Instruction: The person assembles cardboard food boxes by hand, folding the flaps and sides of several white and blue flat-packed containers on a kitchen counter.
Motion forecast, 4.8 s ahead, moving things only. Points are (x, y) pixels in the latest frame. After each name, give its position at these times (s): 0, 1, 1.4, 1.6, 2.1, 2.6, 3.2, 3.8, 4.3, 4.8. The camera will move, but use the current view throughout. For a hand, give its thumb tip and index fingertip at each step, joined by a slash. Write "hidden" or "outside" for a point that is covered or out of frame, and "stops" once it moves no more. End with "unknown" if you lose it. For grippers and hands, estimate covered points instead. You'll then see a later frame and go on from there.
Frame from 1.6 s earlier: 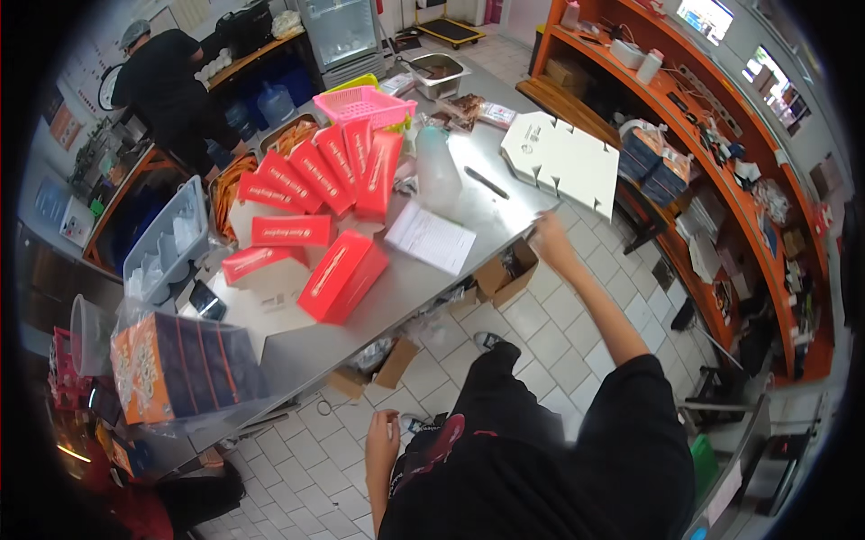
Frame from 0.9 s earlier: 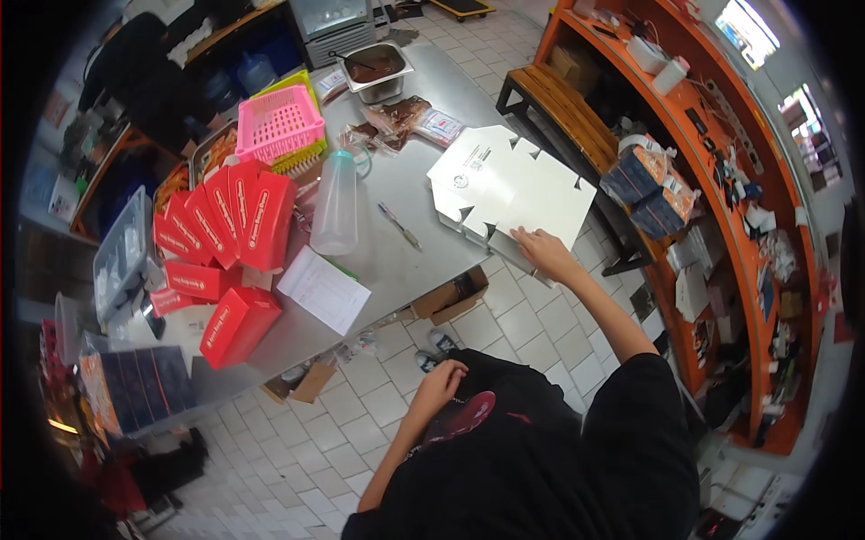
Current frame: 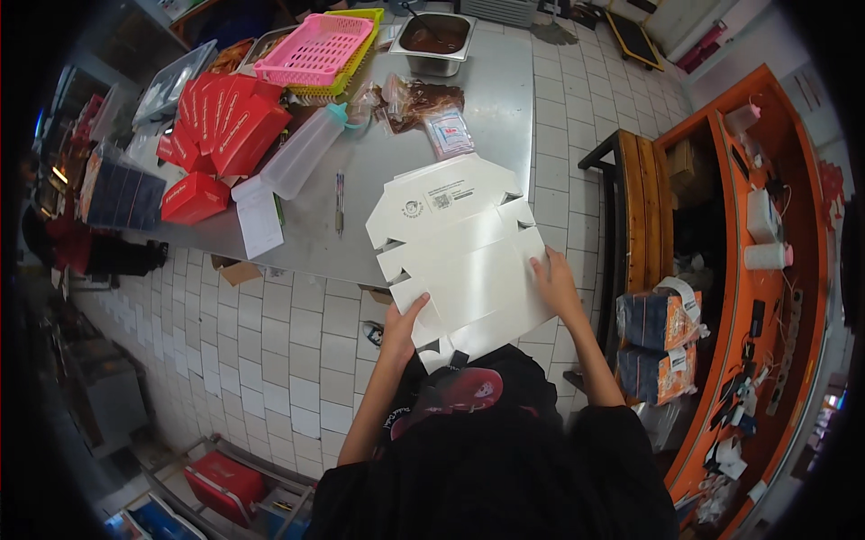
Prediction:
white and blue cardboard food box: (459, 256) (472, 236) (406, 246) (527, 183) (435, 258) (450, 265) (418, 263) (513, 251) (441, 248) (479, 259)
left hand: (425, 296)/(423, 287) (408, 279)/(409, 272) (380, 253)/(389, 237) (475, 318)/(468, 283) (401, 266)/(396, 263) (322, 312)/(362, 287) (358, 265)/(359, 264) (508, 332)/(484, 302) (365, 280)/(366, 275) (295, 359)/(225, 324)
right hand: (534, 261)/(547, 247) (537, 249)/(533, 250) (500, 333)/(482, 310) (551, 226)/(566, 203) (486, 338)/(488, 312) (547, 266)/(537, 261) (500, 348)/(499, 311) (505, 233)/(521, 204) (584, 191)/(597, 127) (612, 252)/(600, 229)

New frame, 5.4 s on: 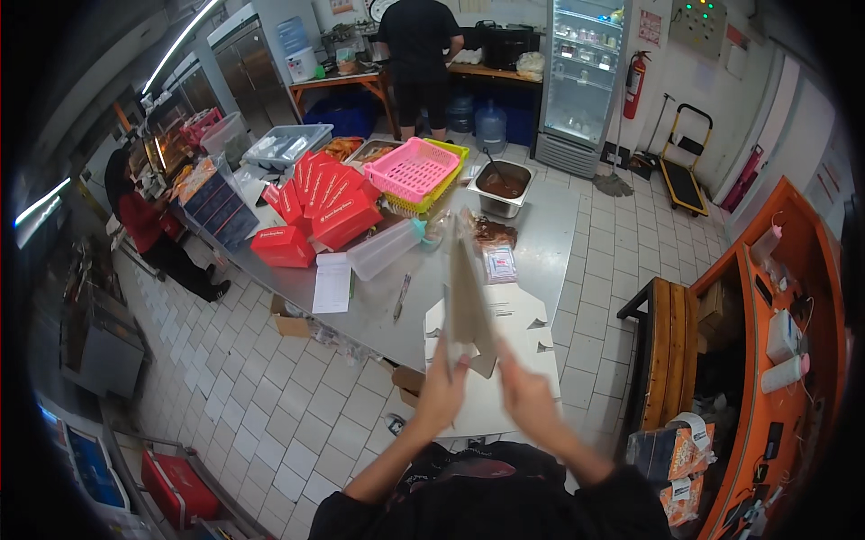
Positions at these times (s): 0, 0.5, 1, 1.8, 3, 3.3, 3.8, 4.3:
white and blue cardboard food box: (468, 297) (465, 323) (504, 308) (493, 358) (495, 347) (495, 344) (554, 359) (618, 370)
left hand: (456, 357)/(451, 341) (434, 324)/(430, 313) (463, 362)/(454, 354) (470, 421)/(480, 428) (410, 370)/(403, 355) (413, 345)/(420, 346) (501, 332)/(490, 335) (553, 368)/(557, 357)
right hand: (499, 371)/(502, 349) (488, 413)/(483, 395) (541, 333)/(557, 300) (526, 304)/(530, 280) (541, 395)/(551, 379) (551, 394)/(562, 373) (588, 418)/(599, 396) (618, 437)/(634, 427)

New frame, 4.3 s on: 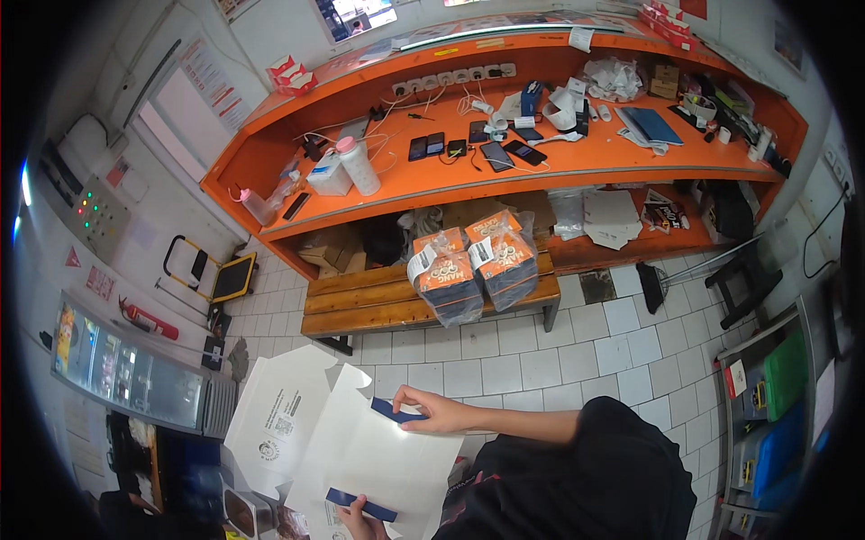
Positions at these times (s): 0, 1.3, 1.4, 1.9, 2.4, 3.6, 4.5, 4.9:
white and blue cardboard food box: (345, 445) (540, 353) (554, 312) (610, 196) (614, 187) (566, 512) outside outside
left hand: (365, 497)/(356, 492) (577, 406)/(510, 395) (602, 373)/(535, 353) (634, 265)/(609, 215) (634, 228)/(591, 196) (625, 496)/outside outside outside
right hand: (404, 431)/(392, 412) (577, 403)/(577, 396) (588, 357)/(585, 351) (622, 179)/(623, 196) (625, 186)/(620, 191) (598, 503)/(585, 499) outside outside

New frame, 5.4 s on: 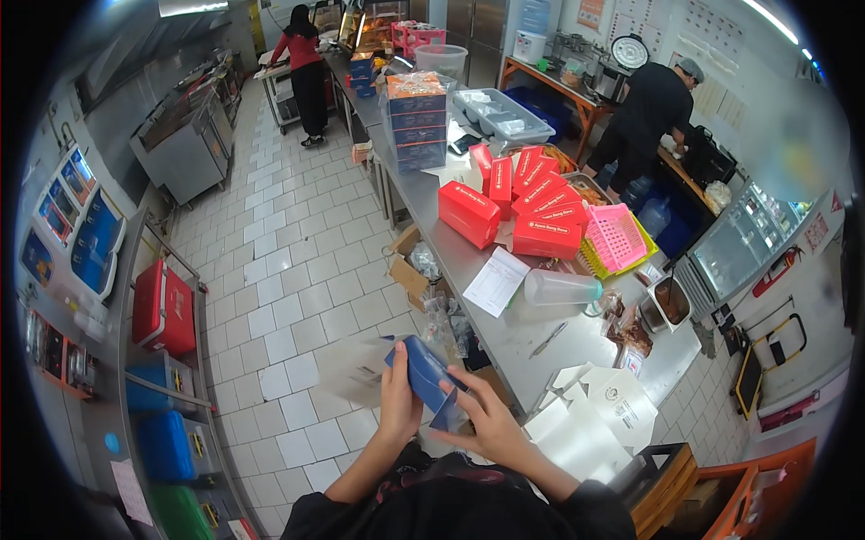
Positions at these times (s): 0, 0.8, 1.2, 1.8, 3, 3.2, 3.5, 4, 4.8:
white and blue cardboard food box: (403, 378) (393, 388) (407, 372) (438, 379) (525, 356) (515, 352) (457, 364) (563, 309) (574, 308)
left hand: (394, 346)/(418, 349) (386, 365)/(407, 362) (384, 365)/(396, 361) (441, 375)/(441, 364) (514, 410)/(517, 410) (497, 387)/(502, 378) (467, 368)/(470, 360) (585, 316)/(590, 309) (547, 292)/(549, 277)
right hand: (445, 451)/(450, 379) (427, 416)/(420, 384) (437, 401)/(450, 366) (462, 410)/(490, 380) (552, 472)/(554, 463) (552, 475)/(555, 467) (536, 473)/(546, 463) stops

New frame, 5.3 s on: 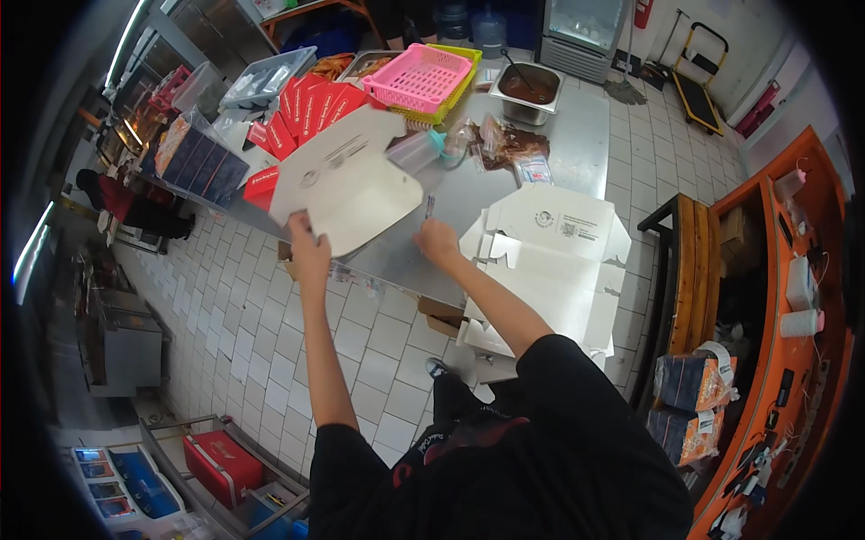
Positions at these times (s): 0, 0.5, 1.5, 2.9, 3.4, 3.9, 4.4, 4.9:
white and blue cardboard food box: (349, 186) (384, 203) (400, 199) (404, 249) stops
white and blue cardboard food box: (547, 274) (547, 274) (547, 274) (547, 291) (566, 287) (521, 305) (488, 304) (503, 263)
pen: (428, 209) (488, 180) (482, 189) hidden hidden hidden hidden hidden
left hand: (319, 237)/(306, 217) (375, 254)/(360, 246) (394, 242)/(378, 226) (498, 329)/(480, 298) (481, 312)/(492, 308) (512, 340)/(500, 311) (501, 329)/(477, 310) (525, 335)/(501, 307)
right hand: (414, 236)/(427, 235) (480, 192)/(490, 180) (471, 190)/(477, 187) (601, 313)/(627, 291) (645, 303)/(646, 287) (589, 335)/(607, 293) (551, 386)/(555, 382) (548, 360)/(546, 353)

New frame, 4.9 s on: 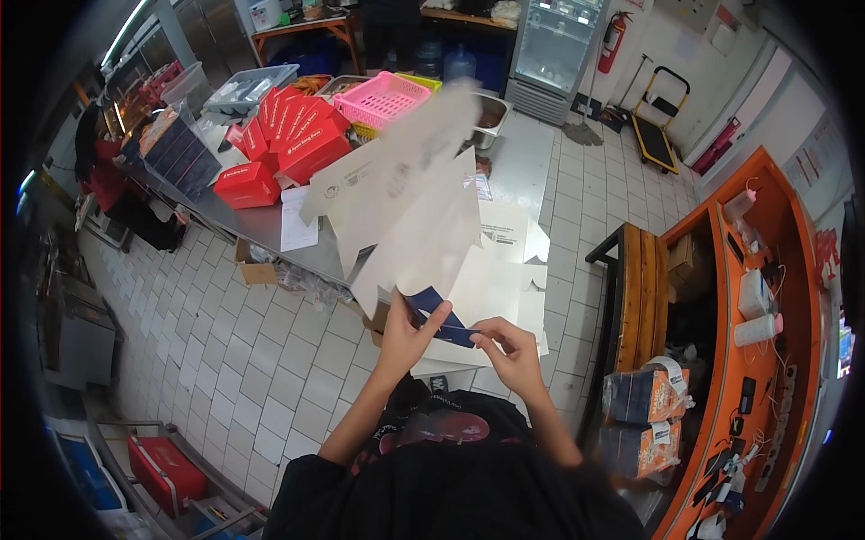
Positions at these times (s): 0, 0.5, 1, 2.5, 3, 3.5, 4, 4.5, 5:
white and blue cardboard food box: (426, 229) (404, 215) (348, 208) (513, 272) (498, 286) (441, 288) (384, 303) (404, 311) (379, 318)
left hand: (449, 306)/(430, 285) (452, 309)/(420, 283) (443, 323)/(411, 295) (467, 358)/(446, 270) (461, 347)/(425, 271) (365, 340)/(355, 278) (443, 338)/(432, 317) (392, 295)/(410, 287) (369, 293)/(384, 288)
right hand: (474, 337)/(472, 331) (475, 341)/(472, 334) (478, 342)/(477, 336) (509, 300)/(512, 293) (474, 317)/(473, 308) (506, 331)/(494, 314) (446, 353)/(460, 303) (443, 390)/(451, 340) (441, 389)/(420, 365)

